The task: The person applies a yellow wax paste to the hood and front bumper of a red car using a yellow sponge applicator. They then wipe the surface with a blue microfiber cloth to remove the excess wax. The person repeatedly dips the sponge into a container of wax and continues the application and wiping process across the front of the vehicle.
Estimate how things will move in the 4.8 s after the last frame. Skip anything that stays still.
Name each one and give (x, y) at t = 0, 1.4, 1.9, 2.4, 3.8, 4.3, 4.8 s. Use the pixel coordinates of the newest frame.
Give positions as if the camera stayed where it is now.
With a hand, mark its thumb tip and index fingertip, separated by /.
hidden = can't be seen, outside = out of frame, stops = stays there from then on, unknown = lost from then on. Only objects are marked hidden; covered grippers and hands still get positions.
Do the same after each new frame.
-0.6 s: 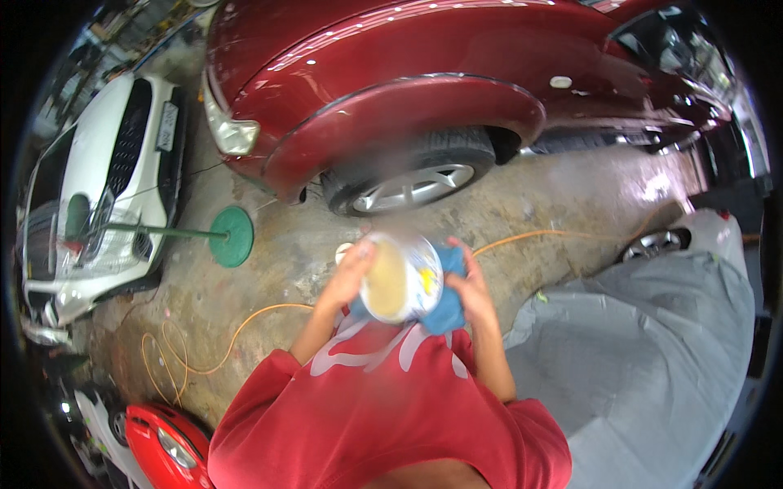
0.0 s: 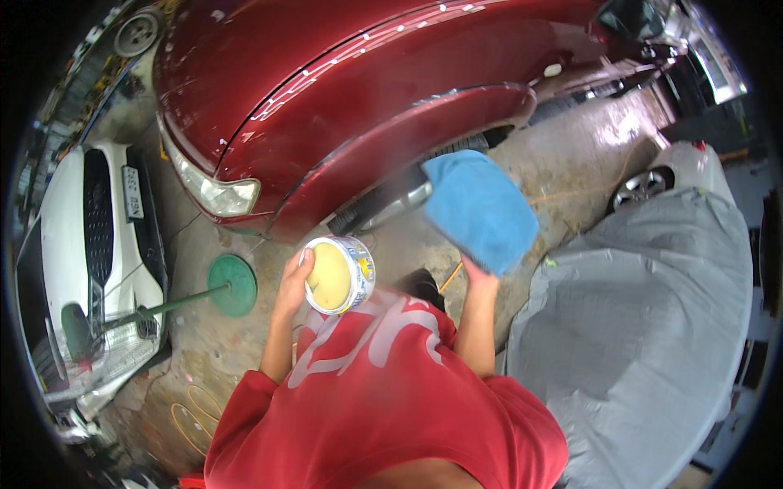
white tub of yellow wax: (339, 275) (268, 305) (250, 302) (256, 303) (220, 294) (222, 294) (201, 271)
blue microfiber cloth: (481, 210) (408, 117) (408, 122) (311, 199) (464, 104) (352, 149) (293, 229)
left hand: (310, 248)/(325, 243) (256, 282)/(260, 283) (239, 280)/(244, 279) (246, 280)/(251, 279) (219, 271)/(220, 274) (214, 274)/(212, 278) (198, 253)/(196, 257)
right hand: (514, 234)/(492, 209) (371, 128)/(406, 118) (381, 129)/(412, 120) (286, 215)/(302, 201) (463, 80)/(470, 80) (324, 169)/(348, 157) (274, 216)/(294, 212)

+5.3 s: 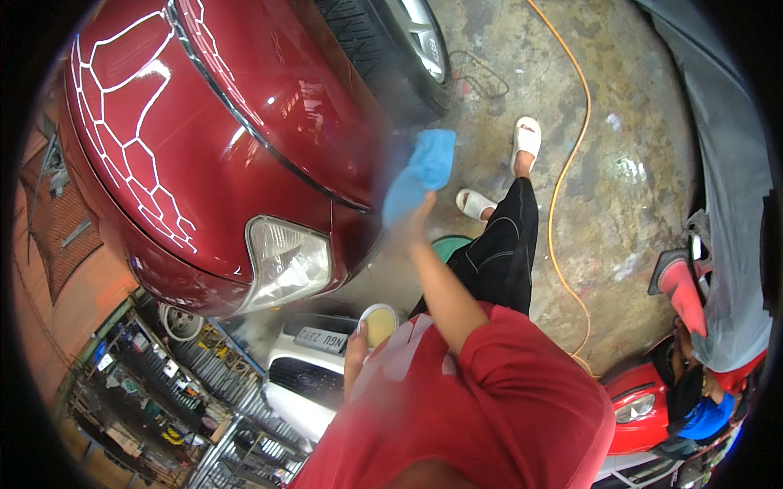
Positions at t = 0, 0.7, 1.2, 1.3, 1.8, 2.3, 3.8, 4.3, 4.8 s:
white tub of yellow wax: (379, 325) (381, 317) (390, 313) (385, 308) (388, 308) (390, 310) (394, 325) (393, 310) (395, 312)
blue microfiber cloth: (420, 175) (433, 185) (311, 115) (386, 189) (297, 217) (236, 265) (338, 115) (422, 182) (356, 144)
left hand: (359, 322)/(371, 326) (365, 307)/(370, 319) (371, 306)/(382, 310) (369, 301)/(378, 305) (367, 304)/(382, 308) (372, 306)/(385, 312) (378, 318)/(383, 324) (370, 306)/(379, 312) (375, 313)/(393, 313)
right hand: (425, 190)/(409, 177) (437, 155)/(424, 151) (292, 172)/(296, 123) (347, 192)/(348, 165) (309, 253)/(287, 220) (258, 289)/(243, 275) (331, 153)/(361, 126) (418, 173)/(407, 168) (330, 188)/(331, 140)

